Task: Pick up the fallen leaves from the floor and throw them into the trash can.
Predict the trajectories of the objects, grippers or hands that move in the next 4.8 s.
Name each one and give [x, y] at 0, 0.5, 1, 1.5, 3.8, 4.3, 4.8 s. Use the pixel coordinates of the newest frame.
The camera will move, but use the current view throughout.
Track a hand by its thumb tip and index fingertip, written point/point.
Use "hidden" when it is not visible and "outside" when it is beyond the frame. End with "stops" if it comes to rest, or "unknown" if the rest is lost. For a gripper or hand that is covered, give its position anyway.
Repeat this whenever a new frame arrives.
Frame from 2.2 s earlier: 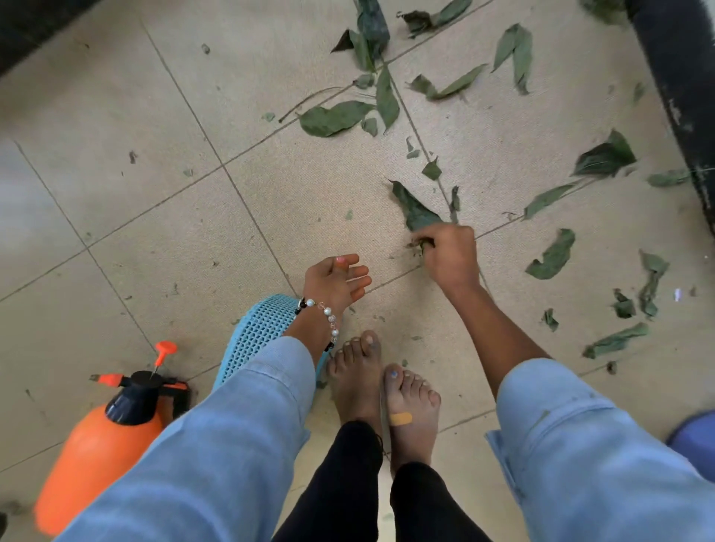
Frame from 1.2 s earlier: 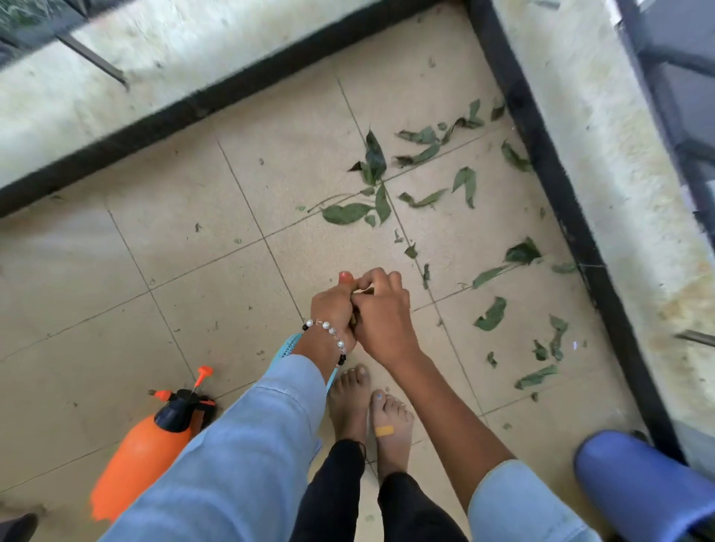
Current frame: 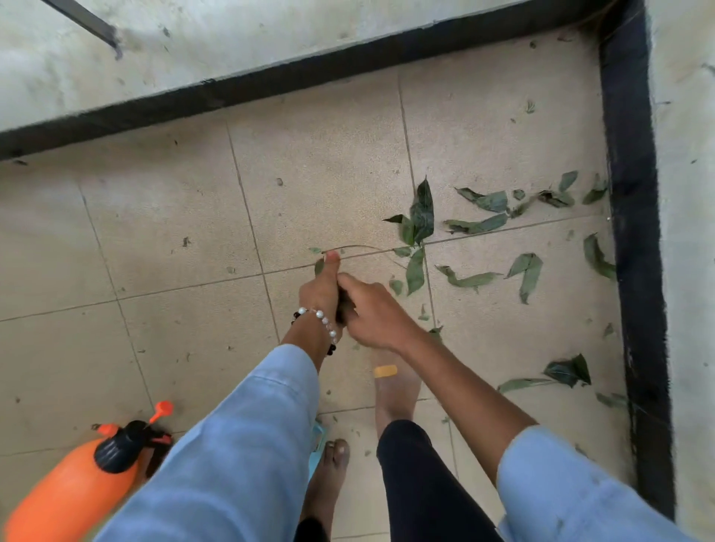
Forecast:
bunch of green leaves: [338, 288] [307, 290] hidden hidden [376, 260] [498, 224] [492, 171]
left hand: [332, 249]/[348, 281] [302, 272]/[310, 270] [309, 226]/[332, 258] [334, 246]/[355, 278] [390, 228]/[391, 251] [487, 200]/[515, 235] [496, 126]/[496, 157]
right hand: [342, 308]/[326, 297] [380, 248]/[375, 237] [411, 245]/[407, 238] [406, 291]/[427, 249] [471, 297]/[462, 274] [495, 245]/[488, 233] [630, 136]/[616, 131]

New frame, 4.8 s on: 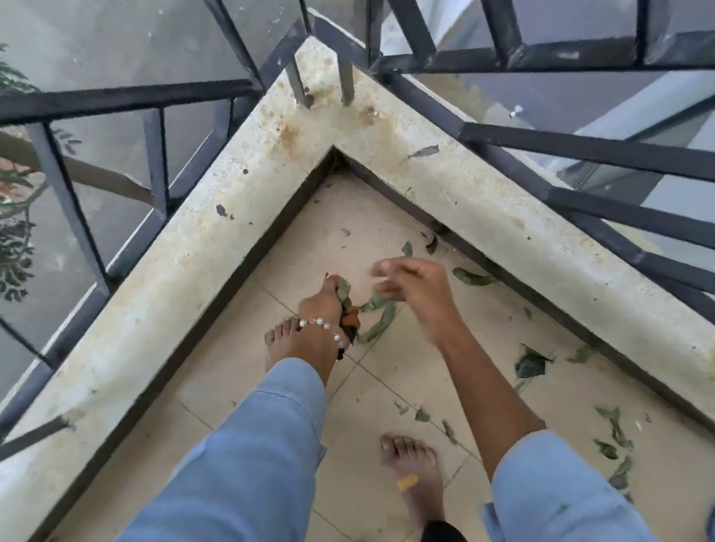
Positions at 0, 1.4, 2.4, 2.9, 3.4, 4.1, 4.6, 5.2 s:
bunch of green leaves: [345, 307] [332, 313] [382, 354] [391, 361] [388, 325] [361, 286] [365, 305] [477, 423]
left hand: [325, 282]/[340, 298] [337, 289]/[335, 312] unknown
right hand: [381, 270]/[375, 267] [405, 308]/[393, 290] [401, 343]/[396, 334] [402, 364]/[395, 357] [422, 320]/[419, 309] [452, 303]/[456, 291] [440, 315]/[444, 307] [488, 458]/[459, 412]

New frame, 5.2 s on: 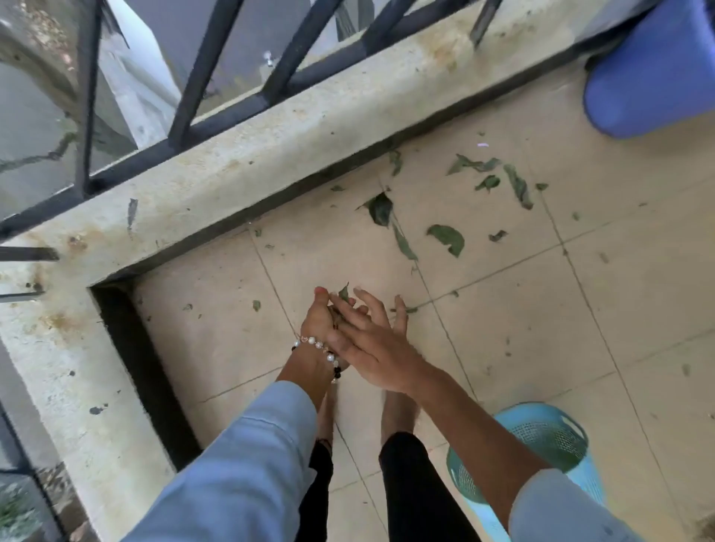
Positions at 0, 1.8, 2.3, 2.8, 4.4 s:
bunch of green leaves: [340, 307] [367, 307] [377, 285] [388, 259] [344, 246]
left hand: [322, 287]/[358, 303] [367, 276]/[369, 283] unknown
right hand: [329, 330]/[320, 319] [402, 309]/[395, 289] unknown

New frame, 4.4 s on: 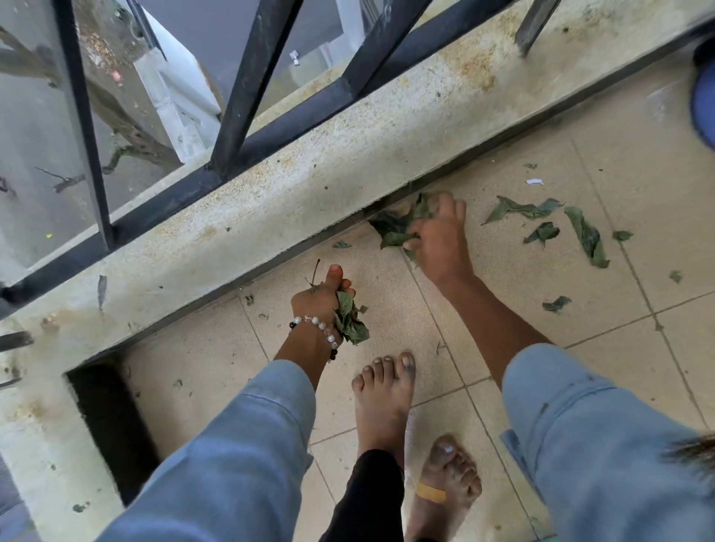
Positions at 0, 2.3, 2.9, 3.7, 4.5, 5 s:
bunch of green leaves: [350, 318] hidden [491, 246] [430, 264] outside hidden

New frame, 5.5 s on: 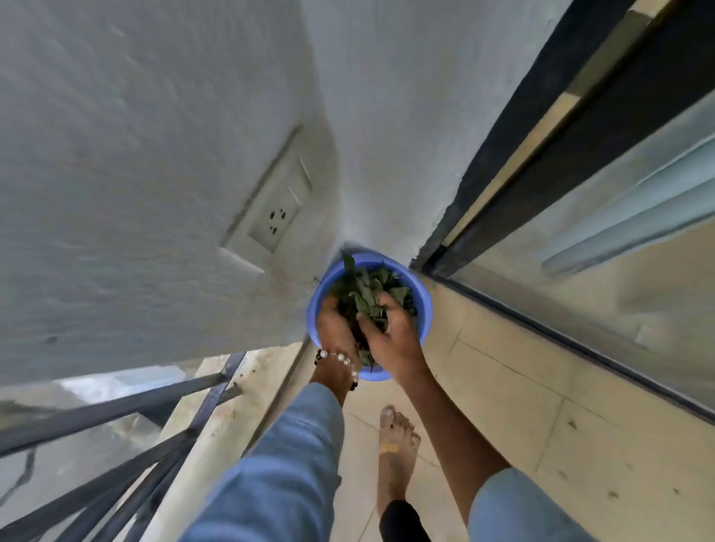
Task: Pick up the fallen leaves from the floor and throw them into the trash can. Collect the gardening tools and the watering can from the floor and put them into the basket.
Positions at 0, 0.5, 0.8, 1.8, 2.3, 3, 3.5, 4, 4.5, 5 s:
left hand: [343, 291]/[367, 288] [340, 334]/[334, 298] [334, 333]/[339, 307] unknown
right hand: [360, 313]/[362, 297] [368, 332]/[378, 288] [386, 330]/[377, 315] unknown

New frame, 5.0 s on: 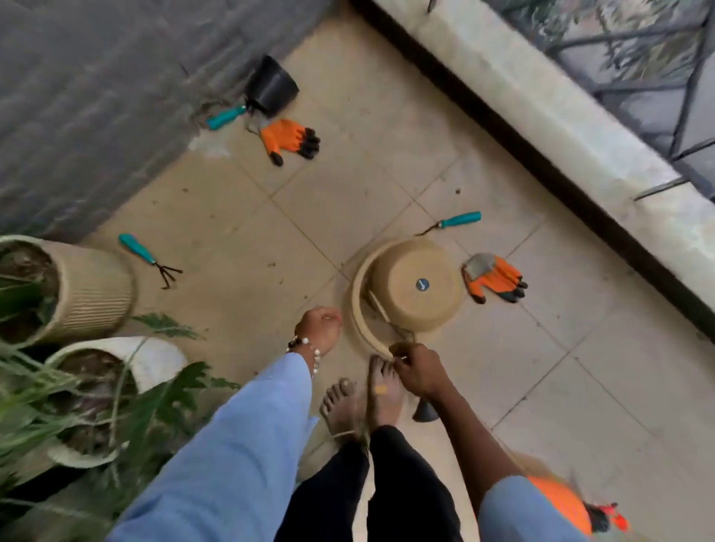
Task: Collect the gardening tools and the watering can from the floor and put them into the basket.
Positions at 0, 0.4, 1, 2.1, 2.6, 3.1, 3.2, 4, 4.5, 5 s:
beige watering can: [411, 287] [411, 287] [376, 316] outside outside outside outside outside outside outside
left hand: [340, 324]/[345, 327] [351, 295]/[357, 294] [424, 294]/[406, 294] unknown
right hand: [390, 359]/[389, 354] [363, 346]/[373, 322] [432, 361]/[430, 348] unknown

